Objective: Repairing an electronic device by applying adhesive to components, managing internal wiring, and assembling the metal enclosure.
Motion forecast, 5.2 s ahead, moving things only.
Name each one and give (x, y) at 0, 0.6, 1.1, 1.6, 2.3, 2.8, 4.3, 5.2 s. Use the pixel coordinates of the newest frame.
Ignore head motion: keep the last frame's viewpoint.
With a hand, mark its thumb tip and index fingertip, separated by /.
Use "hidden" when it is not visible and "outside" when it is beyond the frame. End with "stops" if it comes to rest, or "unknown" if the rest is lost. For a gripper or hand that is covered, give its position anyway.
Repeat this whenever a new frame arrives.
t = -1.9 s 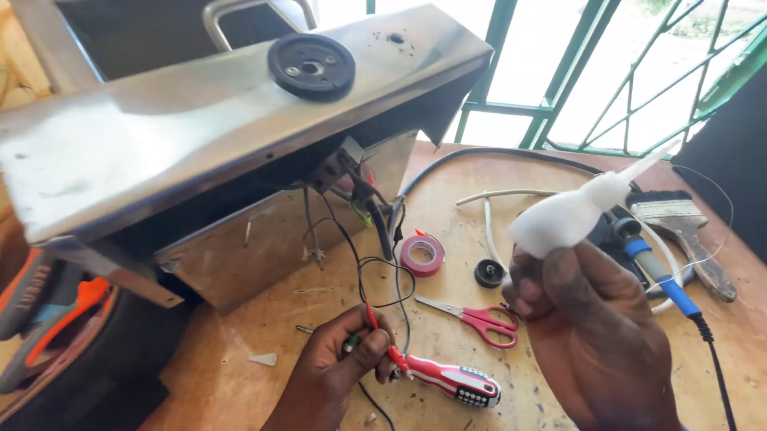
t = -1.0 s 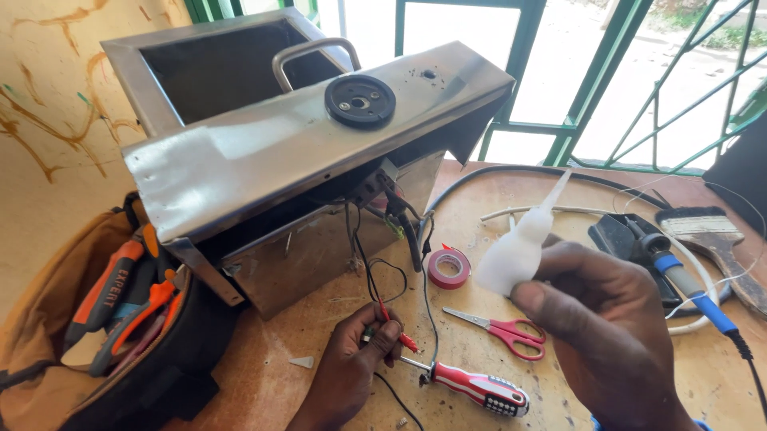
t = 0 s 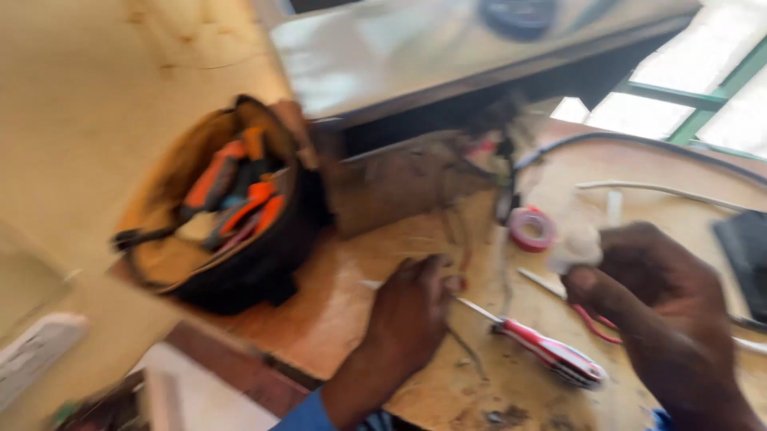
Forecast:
white glue bottle: (578, 248) (339, 271) (158, 294) (174, 315) (353, 428) (396, 384) (451, 327) (484, 303)
orange-handled diagonal cutters: (213, 177) (213, 177) (213, 177) (185, 187) (370, 287) (536, 376) (575, 296) (526, 277)
left hand: (455, 283)/(449, 269) (303, 293)/(325, 290) (145, 306)/(171, 304) (121, 324)/(137, 320) (343, 424)/outside (393, 402)/(365, 409) (451, 337)/(423, 347) (482, 317)/(461, 329)
right hand: (571, 278)/(587, 264) (377, 301)/(371, 297) (188, 259)/(188, 252) (187, 165)/(209, 133) (384, 365)/(364, 276) (523, 411)/(510, 357) (554, 320)/(595, 341) (490, 329)/(491, 305)

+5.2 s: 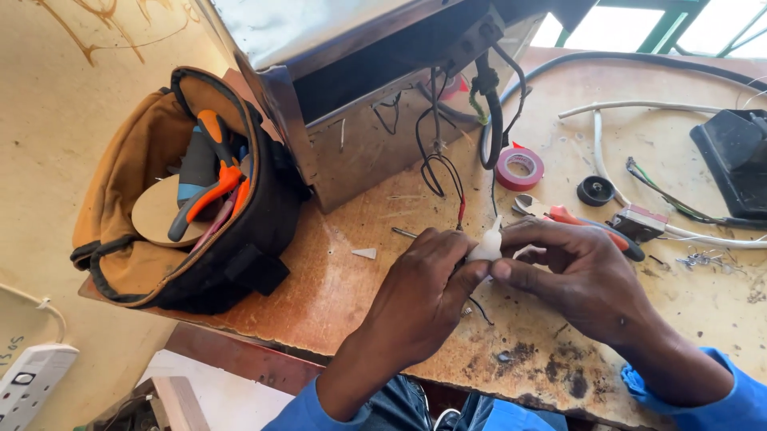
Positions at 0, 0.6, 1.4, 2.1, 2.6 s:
white glue bottle: (487, 248) (528, 227) (576, 257) (604, 277) (609, 274)
green indicator light cap: hidden (445, 256) (472, 277) (479, 281) (480, 282)
left hand: (487, 263)/(467, 279) (457, 266)/(467, 223) (486, 293)/(479, 265) (494, 301)/(489, 260) (492, 301)/(498, 260)
right hand: (496, 273)/(492, 250) (541, 237)/(531, 214) (591, 265)/(586, 226) (625, 281)/(620, 237) (629, 279)/(622, 235)

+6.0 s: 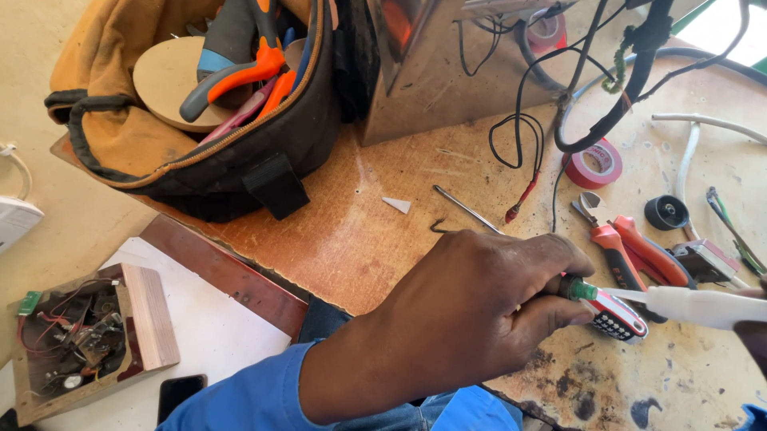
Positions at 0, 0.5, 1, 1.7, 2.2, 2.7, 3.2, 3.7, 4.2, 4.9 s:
white glue bottle: hidden hidden (687, 324) (693, 244) (716, 268) (707, 286) (713, 297) (713, 301) (703, 278) (714, 284)
green indicator light cap: (578, 289) (586, 294) (590, 297) (524, 219) (595, 208) (627, 227) (622, 224) (631, 230) (628, 215) (606, 214)
red-sleeved wired indicator bulb: (513, 211) (513, 211) (513, 211) (529, 192) (572, 243) (601, 272) (600, 272) (610, 280) (619, 265) (599, 261)
left hand: (591, 312)/(581, 283) (592, 316)/(603, 282) (602, 322)/(610, 288) (534, 236)/(529, 222) (603, 227)/(597, 214) (645, 253)/(636, 242) (642, 244)/(631, 241) (648, 253)/(633, 245) (637, 236)/(648, 230) (615, 234)/(622, 228)

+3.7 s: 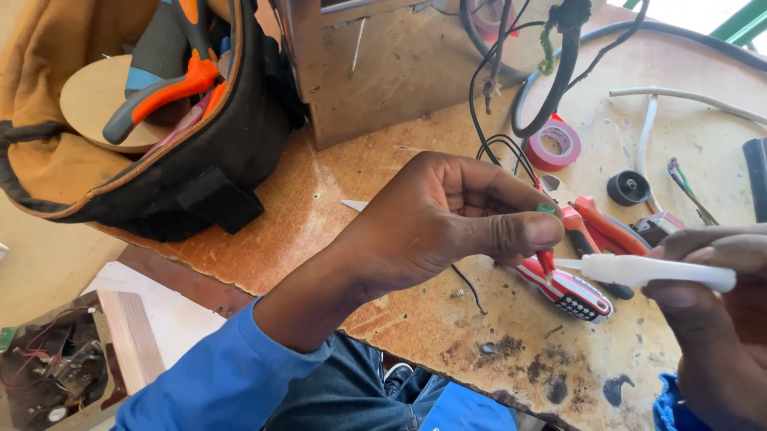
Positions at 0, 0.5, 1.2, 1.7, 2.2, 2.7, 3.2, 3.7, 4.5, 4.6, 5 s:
white glue bottle: (653, 272) (642, 250) (652, 254) (636, 254) (598, 257) (619, 255) (640, 271) (665, 280) (590, 191) (556, 180) (462, 144)
green indicator light cap: (545, 210) (541, 195) (524, 196) hidden hidden hidden hidden (510, 222) (456, 204) (449, 202) (423, 193)
red-sleeved wired indicator bulb: (546, 261) (560, 244) (542, 242) (521, 236) (495, 249) (501, 251) (520, 263) (531, 272) (474, 217) (465, 212) (434, 217)
left hand: (554, 232)/(556, 224) (544, 216)/(567, 208) (528, 215)/(545, 209) (531, 196)/(539, 200) (526, 209)/(527, 217) (528, 206)/(519, 233) (516, 215)/(531, 235) (495, 215)/(529, 234) (463, 170)/(476, 189) (454, 167)/(470, 184) (420, 176)/(436, 190)
right hand: (664, 273)/(695, 262) (664, 265)/(667, 236) (669, 263)/(698, 235) (655, 254)/(682, 239) (619, 254)/(621, 253) (641, 250)/(657, 240) (662, 264)/(679, 261) (689, 270)/(706, 261) (575, 207)/(603, 204) (546, 196)/(557, 161) (461, 158)/(469, 151)

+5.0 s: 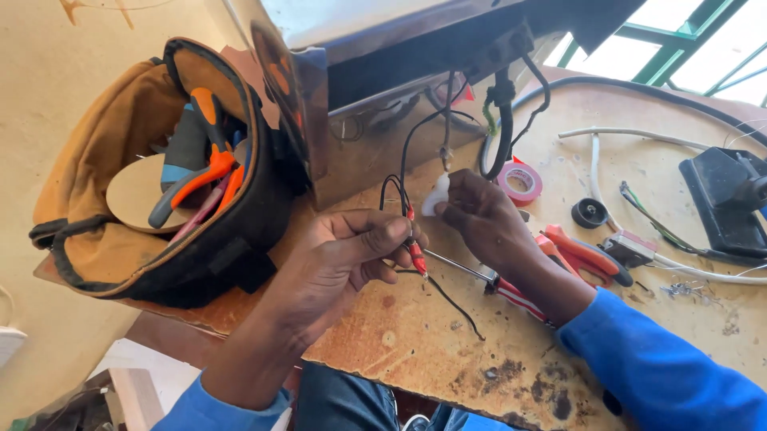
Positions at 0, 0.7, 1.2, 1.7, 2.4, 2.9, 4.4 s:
white glue bottle: (436, 196) (413, 178) stops
green indicator light cap: (407, 241) (406, 239) (413, 208) (456, 203) (535, 190) hidden outside
red-sleeved wired indicator bulb: (418, 259) (415, 255) (427, 236) (479, 225) (653, 100) hidden outside
left hand: (403, 228)/(417, 237) (403, 227)/(415, 234) (401, 203)/(423, 203) (447, 199)/(460, 202) (533, 194)/(541, 192) unknown
right hand: (438, 207)/(444, 200) (418, 188)/(424, 180) (446, 227)/(450, 199) (480, 226)/(476, 197) (629, 120)/(624, 106) outside outside

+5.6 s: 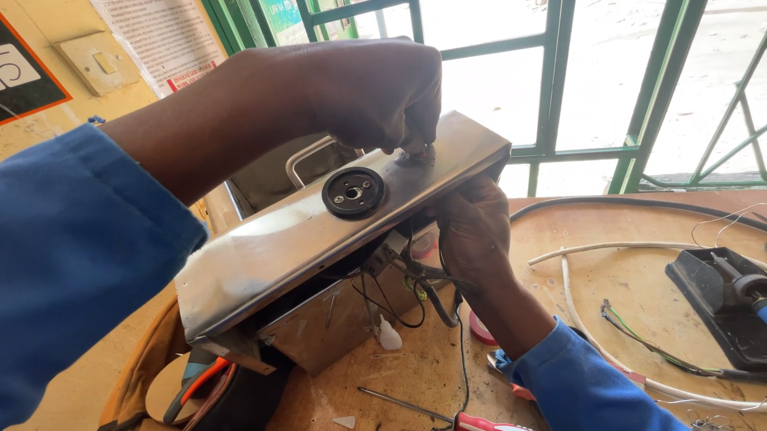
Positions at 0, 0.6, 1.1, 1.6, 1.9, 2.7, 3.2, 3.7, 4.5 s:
left hand: (377, 130)/(375, 146) (375, 126)/(412, 160) (386, 133)/(401, 160) (396, 142)/(381, 138) (382, 134)/(410, 159) (384, 132)/(425, 154) (388, 167)/(357, 184) (405, 170)/(404, 173) (366, 139)/(414, 156)
right hand: (425, 189)/(432, 185) (427, 180)/(429, 177) (425, 181)/(431, 186) (421, 180)/(427, 169) (419, 173)/(421, 156) (421, 175)/(420, 159) (418, 188)/(422, 166) (419, 191)/(427, 175) (415, 190)/(414, 165)

